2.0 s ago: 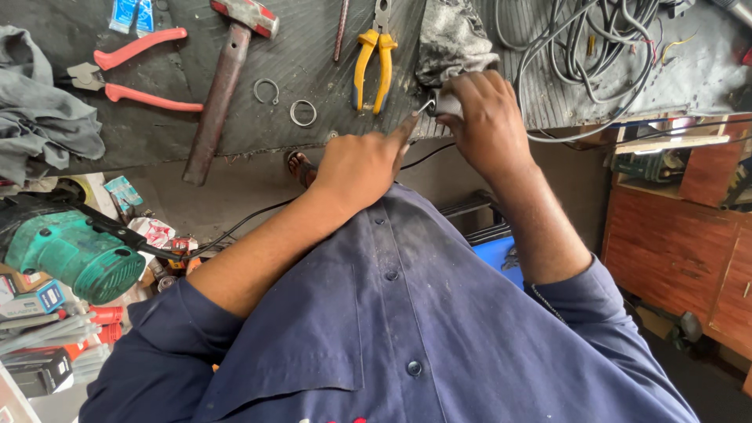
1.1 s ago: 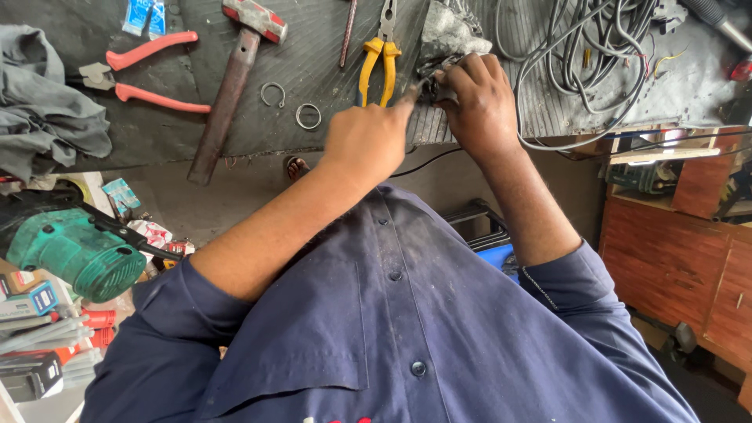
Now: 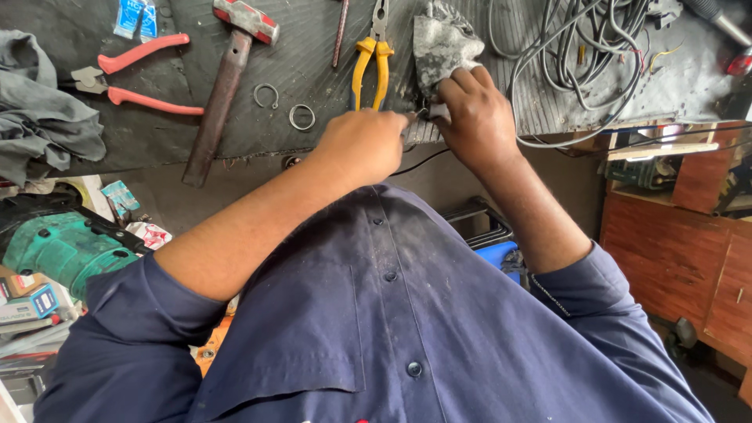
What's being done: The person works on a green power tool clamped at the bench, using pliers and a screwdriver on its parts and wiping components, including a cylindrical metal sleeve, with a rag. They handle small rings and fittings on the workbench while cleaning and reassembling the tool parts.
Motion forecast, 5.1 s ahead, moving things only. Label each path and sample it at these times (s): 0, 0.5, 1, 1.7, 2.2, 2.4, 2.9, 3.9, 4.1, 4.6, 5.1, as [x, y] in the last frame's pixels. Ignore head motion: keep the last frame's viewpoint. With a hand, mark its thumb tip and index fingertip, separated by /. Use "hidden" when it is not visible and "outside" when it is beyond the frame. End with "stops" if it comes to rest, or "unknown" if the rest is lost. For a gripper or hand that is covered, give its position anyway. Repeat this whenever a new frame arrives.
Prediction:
cylindrical metal sleeve: [438, 110] [438, 94] [434, 78] [437, 97] [437, 104] [433, 82] [432, 84] [436, 60] [435, 65] [437, 96] [440, 82]
green-handled hooked screwdriver: [418, 113] [417, 97] [416, 81] [418, 106] [419, 110] [419, 80] [418, 90] [419, 62] [421, 66] [420, 105] [424, 80]
left hand: [400, 138]/[401, 136] [391, 131]/[400, 114] [389, 119]/[407, 83] [395, 143]/[409, 111] [387, 146]/[411, 112] [389, 117]/[409, 83] [396, 124]/[411, 94] [386, 109]/[409, 68] [388, 108]/[412, 67] [397, 129]/[413, 111] [396, 112]/[413, 81]
right hand: [438, 121]/[442, 99] [432, 110]/[443, 80] [470, 16]/[488, 9] [434, 110]/[440, 88] [436, 118]/[441, 94] [434, 98]/[429, 62] [433, 91]/[434, 68] [443, 77]/[437, 40] [442, 82]/[438, 43] [438, 112]/[446, 97] [438, 96]/[439, 64]

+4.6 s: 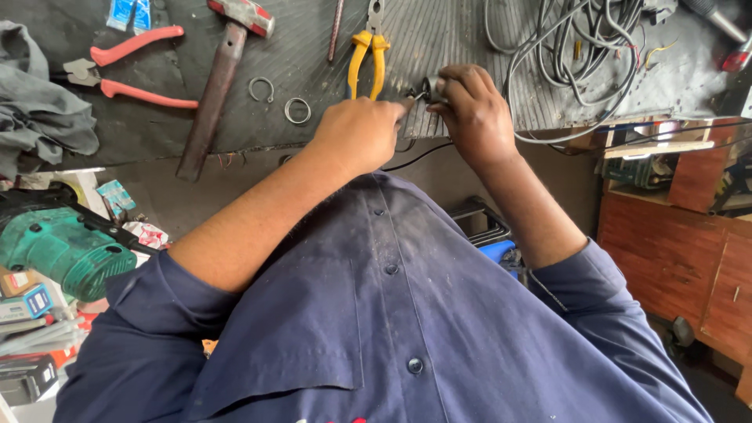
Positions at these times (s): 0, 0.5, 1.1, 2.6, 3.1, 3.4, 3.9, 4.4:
cylindrical metal sleeve: [435, 89] [437, 76] [436, 88] [458, 77] [462, 73] [461, 70] [465, 63] [465, 64]
green-handled hooked screwdriver: [417, 99] [422, 74] hidden [382, 103] [384, 125] [378, 105] [388, 98] [388, 98]
left hand: [395, 123]/[410, 105] [393, 107]/[411, 75] [398, 118]/[411, 99] [389, 118]/[382, 98] [379, 145]/[382, 122] [379, 132]/[374, 104] [404, 116]/[397, 91] [404, 98]/[416, 66]
right hand: [436, 107]/[444, 91] [436, 91]/[436, 58] [436, 102]/[441, 79] [438, 93]/[485, 29] [453, 97]/[484, 33] [450, 87]/[475, 35] [455, 79]/[479, 33] [455, 79]/[480, 35]

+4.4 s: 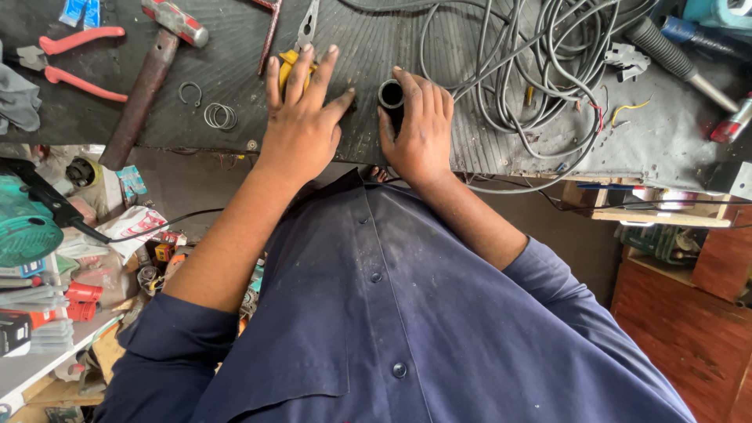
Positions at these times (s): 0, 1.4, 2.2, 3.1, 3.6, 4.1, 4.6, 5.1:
left hand: [336, 124]/[349, 94] [70, 180]/[86, 161] outside outside unknown
right hand: [384, 111]/[400, 69] [350, 148]/[351, 122] [320, 158]/[326, 146] [146, 211]/[145, 184] [153, 205]/[155, 180] [204, 210]/[208, 186] [388, 152]/[412, 119] [382, 121]/[406, 89]

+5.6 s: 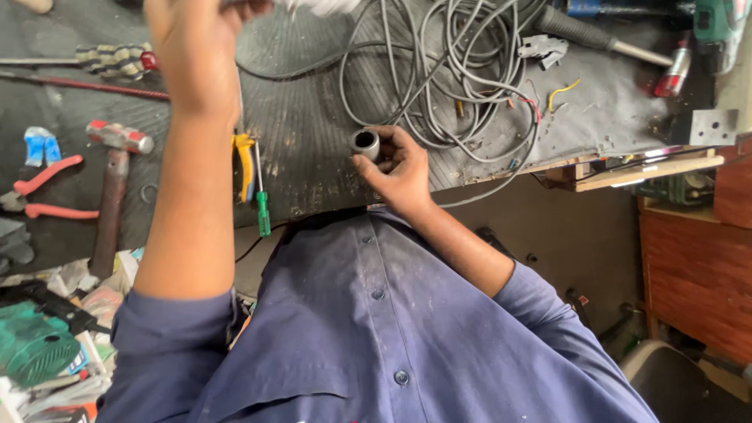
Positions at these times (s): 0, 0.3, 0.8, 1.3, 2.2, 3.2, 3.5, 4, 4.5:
cylindrical metal sleeve: [367, 145] [371, 141] [364, 153] [368, 146] [370, 162] [373, 157] [364, 193] [357, 194] [350, 195]
stained white rag: [320, 6] [295, 129] [322, 162] [311, 144] [345, 161] [350, 154] [351, 181] [341, 188] [350, 216]
left hand: outside [271, 137]/[270, 117] [334, 156]/[330, 144] [334, 170]/[327, 154] [354, 169]/[336, 144] [342, 165]/[340, 146] [355, 186]/[367, 189] [332, 185]/[327, 178] [338, 195]/[351, 208]
right hand: [357, 158]/[365, 133] [363, 157]/[368, 128] [354, 174]/[363, 133] [367, 158]/[363, 134] [369, 176]/[363, 151] [365, 177]/[368, 139] [355, 212]/[364, 172] [350, 165]/[360, 178] [336, 208]/[355, 176]

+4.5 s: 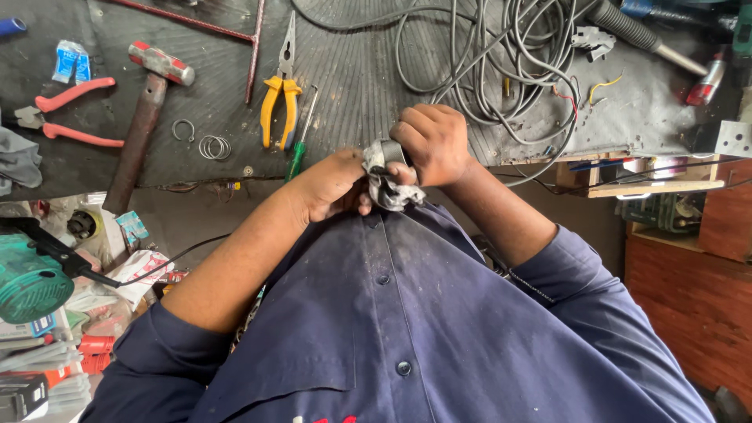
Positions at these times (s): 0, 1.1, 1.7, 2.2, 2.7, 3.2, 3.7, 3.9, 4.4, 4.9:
cylindrical metal sleeve: [394, 155] [350, 144] [326, 144] [354, 150] [387, 164] [400, 149] [396, 133] [395, 125] [390, 106] [388, 81]
stained white rag: [385, 181] [311, 140] [296, 147] [286, 95] [372, 185] [348, 86] [401, 145] [396, 141] [317, 115] [291, 86]
left hand: [376, 157]/[386, 173] [311, 149]/[303, 115] [309, 151]/[320, 137] [259, 102]/[281, 86] [381, 170]/[387, 173] [318, 84]/[321, 56] [392, 183]/[404, 147] [383, 155]/[385, 131] [282, 106]/[303, 80] [261, 55]/[278, 52]
right hand: [382, 164]/[402, 136] [369, 122]/[335, 152] [301, 171]/[328, 124] [337, 158]/[356, 125] [376, 188]/[390, 136] [415, 120]/[395, 157] [417, 121]/[388, 124] [407, 103]/[383, 123] [379, 109]/[394, 88] [375, 119]/[398, 76]

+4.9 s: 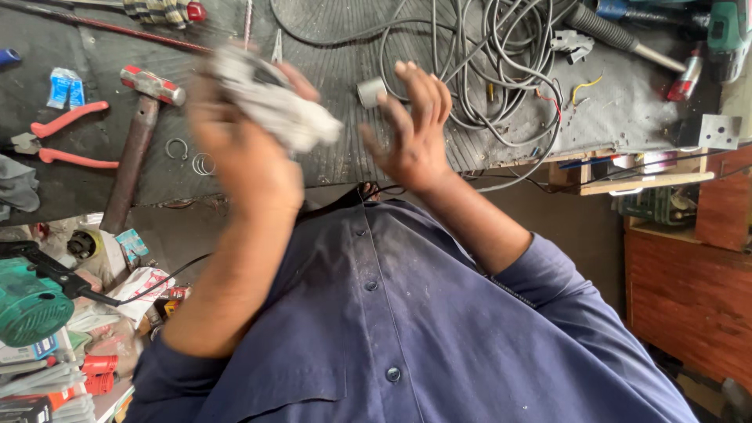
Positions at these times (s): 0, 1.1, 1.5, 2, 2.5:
cylindrical metal sleeve: [372, 93] [390, 185] hidden hidden hidden
stained white rag: [276, 103] [365, 191] [368, 140] [393, 117] [377, 127]
left hand: [246, 76]/[262, 72] [377, 185]/[382, 179] [350, 135]/[343, 132] [381, 141]/[340, 89] [383, 159]/[368, 121]
right hand: [363, 129]/[381, 88] [386, 193]/[377, 155] [397, 104]/[380, 119] [416, 104]/[389, 107] [398, 106]/[380, 109]

